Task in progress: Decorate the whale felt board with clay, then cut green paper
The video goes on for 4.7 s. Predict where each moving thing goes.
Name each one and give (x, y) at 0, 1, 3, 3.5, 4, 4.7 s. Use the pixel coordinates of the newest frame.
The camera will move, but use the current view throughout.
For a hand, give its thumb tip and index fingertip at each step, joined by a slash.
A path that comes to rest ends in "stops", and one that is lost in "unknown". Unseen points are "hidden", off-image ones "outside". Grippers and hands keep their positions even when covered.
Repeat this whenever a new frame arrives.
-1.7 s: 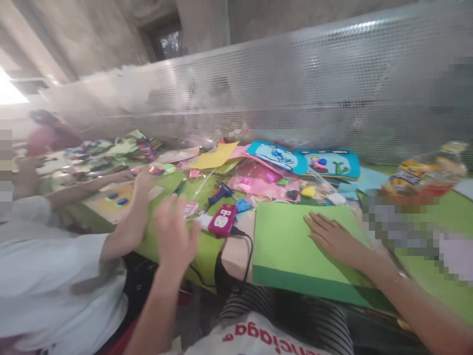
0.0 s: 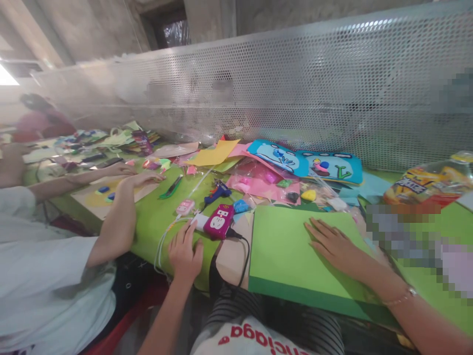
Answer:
light green paper sheet: (302, 248) (301, 247) (298, 237) (298, 237) (307, 240) (293, 248)
dark green paper sheet: (303, 297) (286, 290) (270, 199) stops
left hand: (198, 238)/(196, 222) (256, 300)/(262, 273) (242, 245)/(249, 238) (239, 245)/(249, 239) (263, 232)/(262, 223) (262, 196)/(265, 197)
right hand: (313, 245)/(304, 227) (315, 292)/(301, 250) unknown

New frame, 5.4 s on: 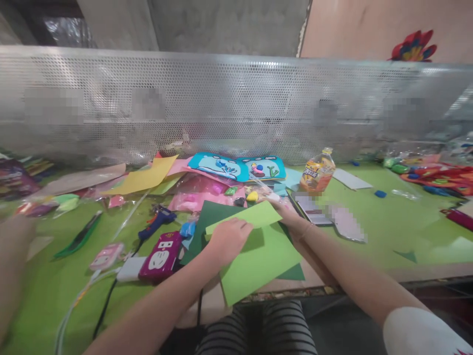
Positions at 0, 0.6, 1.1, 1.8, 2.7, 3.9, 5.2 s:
light green paper sheet: (259, 248) (261, 247) (258, 227) (249, 217) stops
left hand: (247, 232)/(248, 235) (255, 227)/(250, 219) (254, 219)/(248, 210) (252, 218)/(245, 207) (249, 214)/(248, 208) (248, 215)/(245, 207) (248, 215)/(242, 207)
right hand: (262, 215)/(257, 205) (269, 211)/(263, 206) (281, 188)/(270, 194) (263, 207)/(262, 199) (263, 207)/(259, 202) (264, 206)/(262, 206) (263, 208)/(263, 210)

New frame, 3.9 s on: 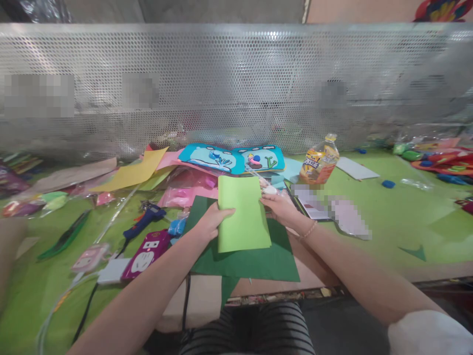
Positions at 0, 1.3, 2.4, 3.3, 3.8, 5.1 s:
right hand: (258, 201)/(256, 201) (257, 203)/(256, 205) (261, 201)/(256, 189) (260, 201)/(257, 184) (260, 201)/(258, 185) (260, 203)/(253, 192)

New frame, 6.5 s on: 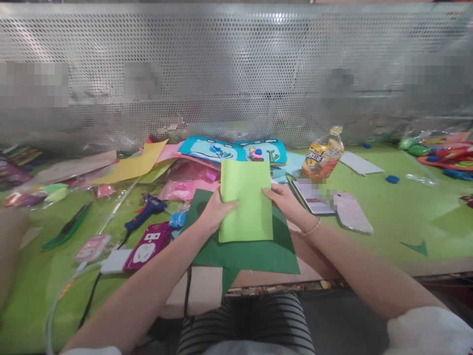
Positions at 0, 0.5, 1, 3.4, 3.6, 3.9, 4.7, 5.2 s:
light green paper sheet: (246, 201) (247, 202) (250, 201) (254, 204) (254, 204) (255, 203) (259, 195) (260, 190)
left hand: (243, 202)/(233, 187) (243, 203)/(235, 188) (237, 195)/(235, 191) (231, 189)/(234, 190) (231, 189)/(235, 192) (232, 189)/(236, 193) (239, 198)/(241, 198) (243, 201)/(241, 205)
right hand: (261, 191)/(261, 197) (261, 192)/(261, 196) (263, 190)/(261, 192) (263, 192)/(264, 196) (263, 191)/(263, 194) (265, 191)/(262, 190) (270, 184)/(267, 183) (273, 181)/(271, 181)

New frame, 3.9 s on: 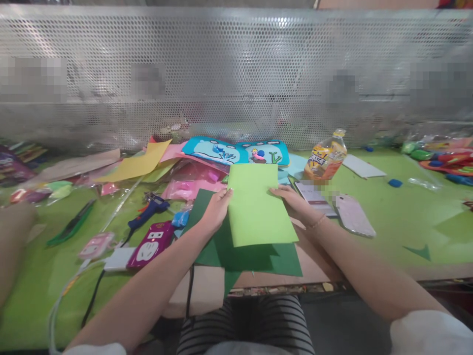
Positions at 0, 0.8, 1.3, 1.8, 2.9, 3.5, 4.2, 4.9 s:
light green paper sheet: (258, 204) (262, 196) (263, 192) (265, 189) (264, 193) (256, 214) (257, 212) (260, 281)
left hand: (235, 190)/(239, 194) (242, 199)/(243, 199) (246, 202)/(243, 206) (249, 204)/(237, 209) (245, 203)/(234, 213) (230, 187)/(231, 198) (227, 188)/(222, 202) (255, 223)/(244, 230)
right hand: (268, 192)/(264, 192) (273, 185)/(269, 184) (276, 183)/(273, 183) (279, 181)/(276, 180) (275, 184)/(275, 186) (264, 201)/(263, 201) (264, 200)/(265, 201) (255, 221)/(253, 220)

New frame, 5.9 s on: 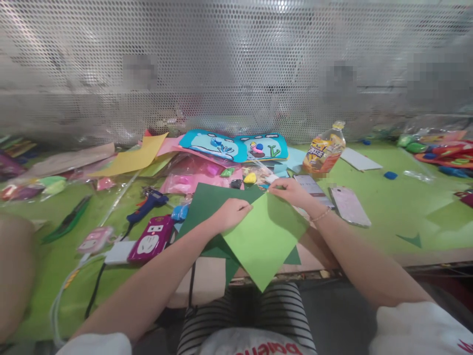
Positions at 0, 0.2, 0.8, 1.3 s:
light green paper sheet: (265, 237) (273, 222) (274, 211) (260, 175)
left hand: (252, 207)/(245, 218) (250, 203)/(243, 215) (245, 200)/(244, 209) (230, 182)/(233, 188)
right hand: (268, 191)/(269, 194) (277, 182)/(279, 184) (301, 163)/(305, 167) (286, 169)/(287, 168)

